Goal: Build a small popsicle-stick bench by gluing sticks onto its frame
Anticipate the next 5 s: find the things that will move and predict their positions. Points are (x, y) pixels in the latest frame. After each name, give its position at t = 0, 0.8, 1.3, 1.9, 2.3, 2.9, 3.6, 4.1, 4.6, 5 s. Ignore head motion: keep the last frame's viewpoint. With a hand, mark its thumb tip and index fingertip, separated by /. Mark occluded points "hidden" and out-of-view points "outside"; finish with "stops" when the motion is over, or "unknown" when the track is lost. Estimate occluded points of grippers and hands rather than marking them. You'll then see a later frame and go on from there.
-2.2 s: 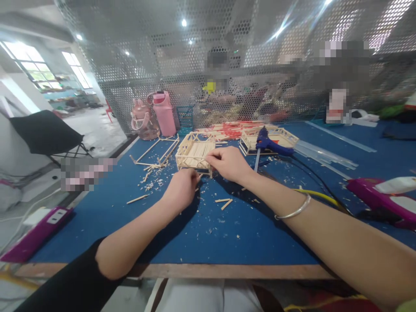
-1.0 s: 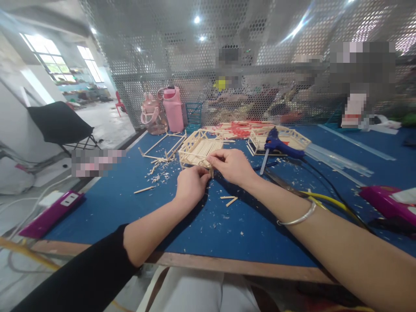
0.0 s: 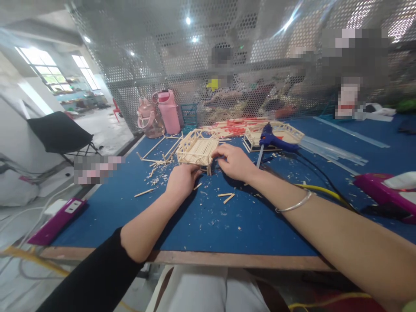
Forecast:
popsicle-stick bench: (198, 151) (197, 152) (201, 150) (192, 143) (193, 144) (192, 143) (193, 144) (193, 139) (200, 150) (183, 159)
left hand: (199, 172)/(201, 170) (180, 137)/(186, 138) (176, 138)/(186, 128) (188, 154)/(181, 146) (189, 153)/(186, 146) (191, 151)/(188, 137) (190, 152)/(194, 145) (187, 156)/(185, 131) (190, 149)/(197, 134) (156, 164)/(165, 158)
right hand: (220, 161)/(211, 162) (210, 177)/(202, 165) (223, 136)/(214, 128) (200, 140)/(192, 140) (199, 141)/(191, 145) (198, 145)/(185, 142) (198, 144)/(187, 145) (209, 137)/(187, 110) (221, 141)/(207, 110) (203, 183)/(210, 158)

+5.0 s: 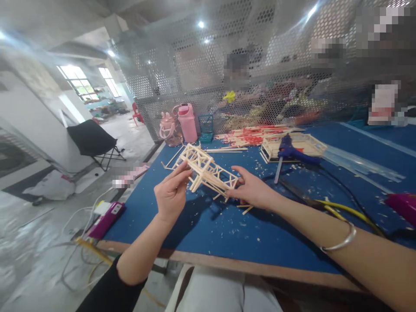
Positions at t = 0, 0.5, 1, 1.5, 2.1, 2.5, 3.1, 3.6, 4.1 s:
popsicle-stick bench: (207, 172) (219, 160) stops
left hand: (185, 177)/(192, 172) (190, 183)/(195, 175) (206, 181)/(196, 161) (205, 183)/(194, 161) (201, 180)/(194, 160) (202, 181)/(195, 160) (204, 178)/(192, 157) (195, 180)/(191, 165) (201, 178)/(200, 165)
right hand: (225, 193)/(229, 169) (244, 167)/(241, 165) (242, 169)/(240, 159) (240, 170)/(239, 160) (240, 172)/(240, 161) (239, 172)/(240, 161) (241, 173)/(240, 161) (244, 171)/(242, 156) (247, 173)/(241, 159)

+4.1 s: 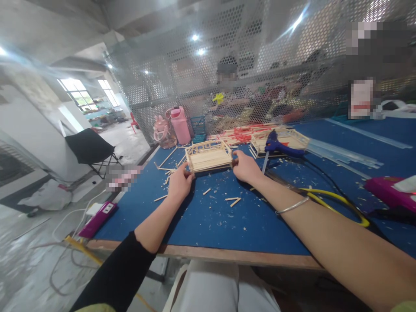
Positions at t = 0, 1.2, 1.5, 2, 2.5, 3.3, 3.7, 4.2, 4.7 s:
left hand: (192, 175)/(191, 163) (194, 174)/(182, 156) (194, 175)/(186, 157) (196, 174)/(187, 158) (194, 176)/(182, 157) (193, 179)/(193, 177) (191, 178)/(190, 168) (182, 172)/(177, 159) (193, 173)/(179, 157)

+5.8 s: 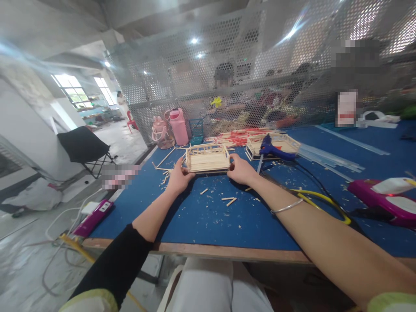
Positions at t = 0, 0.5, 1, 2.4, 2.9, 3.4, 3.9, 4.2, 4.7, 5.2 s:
popsicle-stick bench: (208, 159) (208, 161) (206, 161) (206, 161) (206, 161) (211, 153) (211, 157) (212, 158) (207, 159) (211, 145)
short wooden stick piece: (204, 191) (204, 191) hidden (219, 178) (217, 183) stops
left hand: (194, 175)/(183, 158) (190, 178)/(186, 163) (204, 188)/(203, 187) (217, 180)/(218, 182) (209, 174)/(208, 182) (186, 163)/(187, 163) (190, 164)/(184, 155) (200, 175)/(197, 159) (195, 168)/(200, 166) (188, 168)/(194, 164)
right hand: (230, 174)/(226, 161) (235, 171)/(229, 161) (235, 156)/(239, 164) (228, 178)/(229, 181) (230, 170)/(224, 164) (231, 165)/(232, 157) (229, 164)/(230, 155) (217, 176)/(206, 161) (219, 165)/(213, 160) (229, 142)/(224, 147)

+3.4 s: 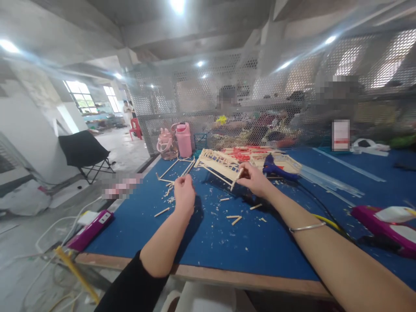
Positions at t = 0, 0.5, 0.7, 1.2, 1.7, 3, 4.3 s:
popsicle-stick bench: (218, 167) (218, 171) (220, 173) (214, 173) (219, 160) (250, 180) (248, 166)
left hand: (193, 176)/(193, 175) (196, 177)/(191, 168) (206, 188)/(204, 173) (201, 181)/(205, 179) (196, 181)/(202, 177) (213, 171)/(213, 158) (203, 157)/(206, 158)
right hand: (237, 181)/(239, 173) (236, 180)/(237, 171) (224, 191)/(213, 176) (227, 181)/(221, 174) (238, 159)/(232, 163) (265, 170)/(257, 166) (262, 151)/(242, 163)

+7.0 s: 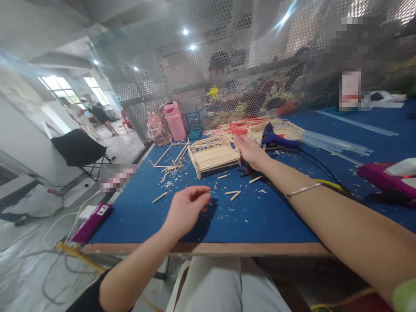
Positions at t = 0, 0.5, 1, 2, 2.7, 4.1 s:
left hand: (210, 195)/(211, 191) (204, 175)/(197, 179) (202, 176)/(199, 182) (199, 175)/(196, 177) (195, 173)/(195, 176) (195, 175)/(194, 179)
right hand: (233, 137)/(231, 141) (235, 146)/(238, 142) (233, 149)/(237, 145) (231, 155)/(231, 150) (231, 157)/(230, 157) (231, 158)/(231, 159)

